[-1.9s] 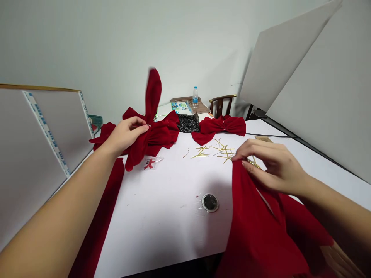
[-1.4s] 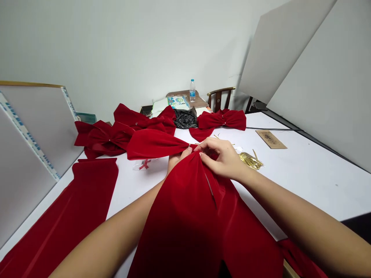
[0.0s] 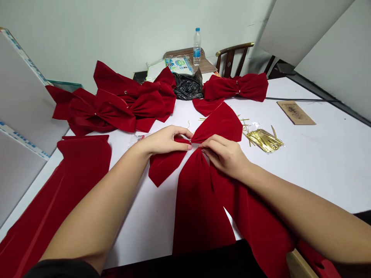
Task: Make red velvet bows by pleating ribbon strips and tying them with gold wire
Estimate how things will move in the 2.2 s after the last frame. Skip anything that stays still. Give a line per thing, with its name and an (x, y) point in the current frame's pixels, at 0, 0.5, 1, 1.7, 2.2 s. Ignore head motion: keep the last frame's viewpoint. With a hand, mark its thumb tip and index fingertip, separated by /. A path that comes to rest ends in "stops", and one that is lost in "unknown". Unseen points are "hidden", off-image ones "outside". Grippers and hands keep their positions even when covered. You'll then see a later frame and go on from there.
red velvet bow loops: (191, 142) (201, 141) (204, 138) stops
left hand: (193, 149)/(193, 141) (197, 143)/(202, 140) (201, 143)/(210, 134) (202, 144)/(214, 139) (201, 144)/(216, 135)
right hand: (204, 150)/(199, 149) (205, 149)/(203, 149) (208, 144)/(211, 145) (211, 145)/(214, 151) (210, 147)/(205, 145)

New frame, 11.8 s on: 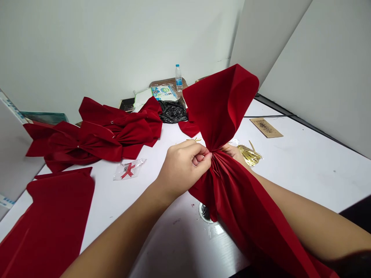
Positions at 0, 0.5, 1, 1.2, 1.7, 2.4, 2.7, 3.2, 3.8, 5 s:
red velvet bow loops: (213, 147) (214, 149) (203, 167) (203, 167) (207, 153) (209, 148) (209, 147) (210, 147) (213, 143) (208, 150)
pleated red velvet bow tails: (258, 215) (264, 216) (267, 228) (267, 226) (259, 218) (254, 213) (253, 213) (255, 213) (251, 211) (245, 218)
left hand: (206, 155)/(208, 161) (197, 142)/(198, 151) (204, 166)/(204, 169) (202, 164)/(204, 160) (203, 153)/(204, 153) (203, 153)/(205, 155) (203, 152)/(206, 155) (205, 154)/(207, 156) (202, 151)/(202, 149) (208, 155)/(207, 158)

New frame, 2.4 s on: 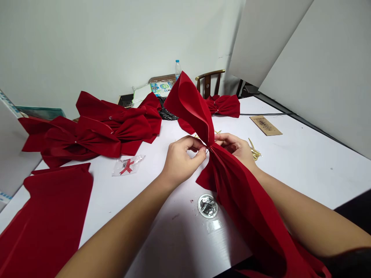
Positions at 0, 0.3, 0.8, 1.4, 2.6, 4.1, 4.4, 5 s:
pleated red velvet bow tails: (252, 208) (252, 208) (254, 208) (249, 206) (243, 213) (259, 212) (260, 213) (228, 220)
right hand: (209, 153)/(211, 140) (210, 148)/(212, 138) (212, 150)/(214, 136) (214, 149)/(225, 139) (211, 152)/(225, 152) unknown

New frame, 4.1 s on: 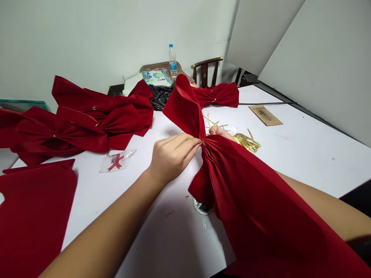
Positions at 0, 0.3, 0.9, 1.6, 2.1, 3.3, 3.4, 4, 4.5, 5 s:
red velvet bow loops: (201, 137) (200, 139) (205, 136) (206, 133) (203, 138) (206, 136) (204, 137) (209, 135) (210, 135) (207, 137)
pleated red velvet bow tails: (261, 208) (262, 209) (227, 218) (245, 205) (241, 216) (244, 213) (244, 213) (241, 219) (241, 211) (242, 213)

